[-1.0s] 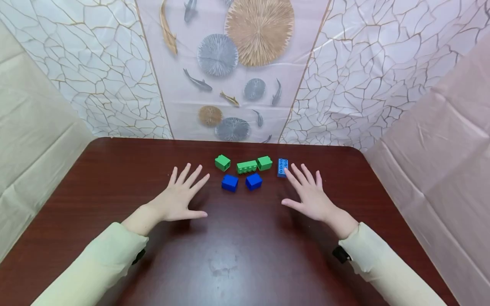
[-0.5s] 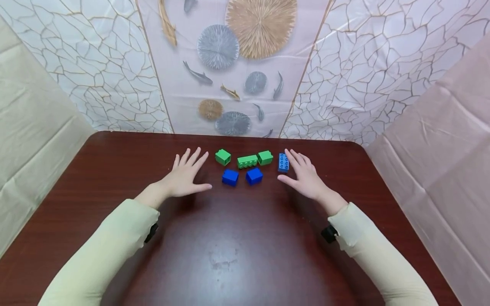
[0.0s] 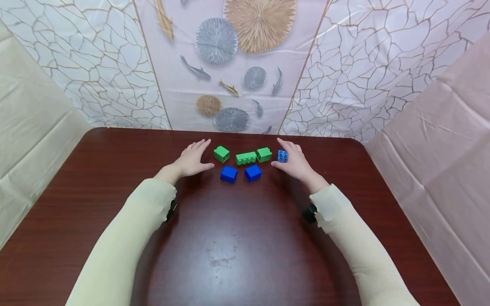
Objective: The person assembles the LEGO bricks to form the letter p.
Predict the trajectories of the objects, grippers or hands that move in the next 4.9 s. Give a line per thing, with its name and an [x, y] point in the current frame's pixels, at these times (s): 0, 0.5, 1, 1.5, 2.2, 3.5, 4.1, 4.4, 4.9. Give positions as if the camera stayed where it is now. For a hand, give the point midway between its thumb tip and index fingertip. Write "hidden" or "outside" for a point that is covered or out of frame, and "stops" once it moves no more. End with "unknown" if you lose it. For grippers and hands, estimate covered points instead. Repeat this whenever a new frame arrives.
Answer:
small green square brick: [221, 154] [221, 154] [222, 157] [217, 159] [214, 162] [229, 189] [241, 203] stops
left hand: [217, 152] [226, 151] [228, 157] [222, 160] [219, 162] [240, 190] [250, 206] stops
right hand: [279, 150] [271, 150] [267, 154] [267, 154] [272, 151] [274, 153] [272, 156] [273, 157] [273, 161]

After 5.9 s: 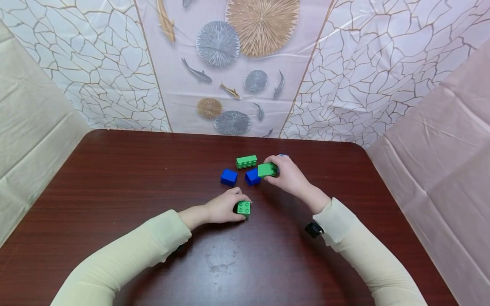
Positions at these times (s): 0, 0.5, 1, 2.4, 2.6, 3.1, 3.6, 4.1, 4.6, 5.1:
small green square brick: [267, 170] [269, 171] [268, 174] [252, 192] [250, 195] stops
right hand: [268, 171] [268, 171] [266, 174] [252, 191] [250, 195] [249, 195] [248, 195] [248, 197] [248, 198] [249, 194]

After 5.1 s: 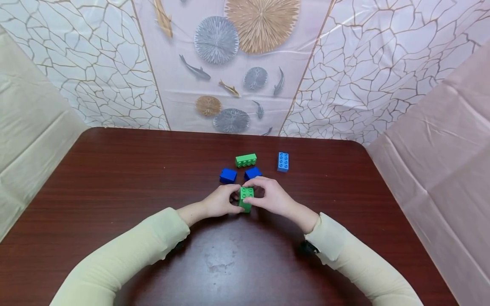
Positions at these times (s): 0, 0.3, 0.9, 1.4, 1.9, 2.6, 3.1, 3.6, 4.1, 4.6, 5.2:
right hand: [248, 194] [248, 194] [248, 194] [250, 196] [251, 195] [251, 196] [257, 189] [282, 157] [291, 152] [289, 160] [289, 159]

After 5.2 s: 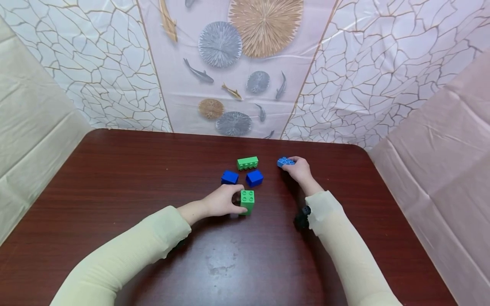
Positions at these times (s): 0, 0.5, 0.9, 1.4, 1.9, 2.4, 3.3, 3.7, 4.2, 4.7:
long light blue brick: [286, 162] [285, 163] [279, 166] [271, 173] [262, 182] [258, 189] [255, 192] stops
right hand: [291, 162] [288, 162] [279, 165] [267, 172] [259, 181] [254, 188] [252, 191] [252, 192] [251, 193] [247, 192]

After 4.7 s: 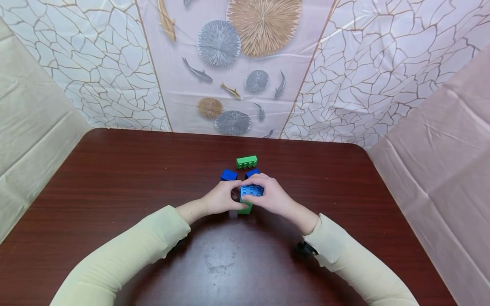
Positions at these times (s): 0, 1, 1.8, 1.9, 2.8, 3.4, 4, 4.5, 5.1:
small dark blue square brick: [253, 173] [253, 173] [253, 173] [253, 173] [253, 173] [256, 178] [260, 175] [263, 170] [266, 167]
right hand: [246, 191] [256, 194] [256, 194] [256, 194] [266, 177] [259, 178] [263, 175] [266, 170] [266, 167]

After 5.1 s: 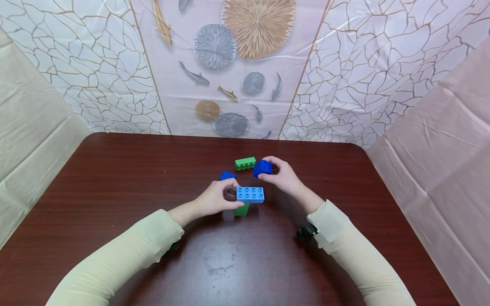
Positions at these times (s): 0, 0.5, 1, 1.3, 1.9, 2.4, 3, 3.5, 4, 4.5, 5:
small dark blue square brick: [263, 168] [259, 169] [250, 177] [248, 183] [246, 185] stops
right hand: [264, 168] [261, 168] [251, 178] [248, 183] [246, 185] stops

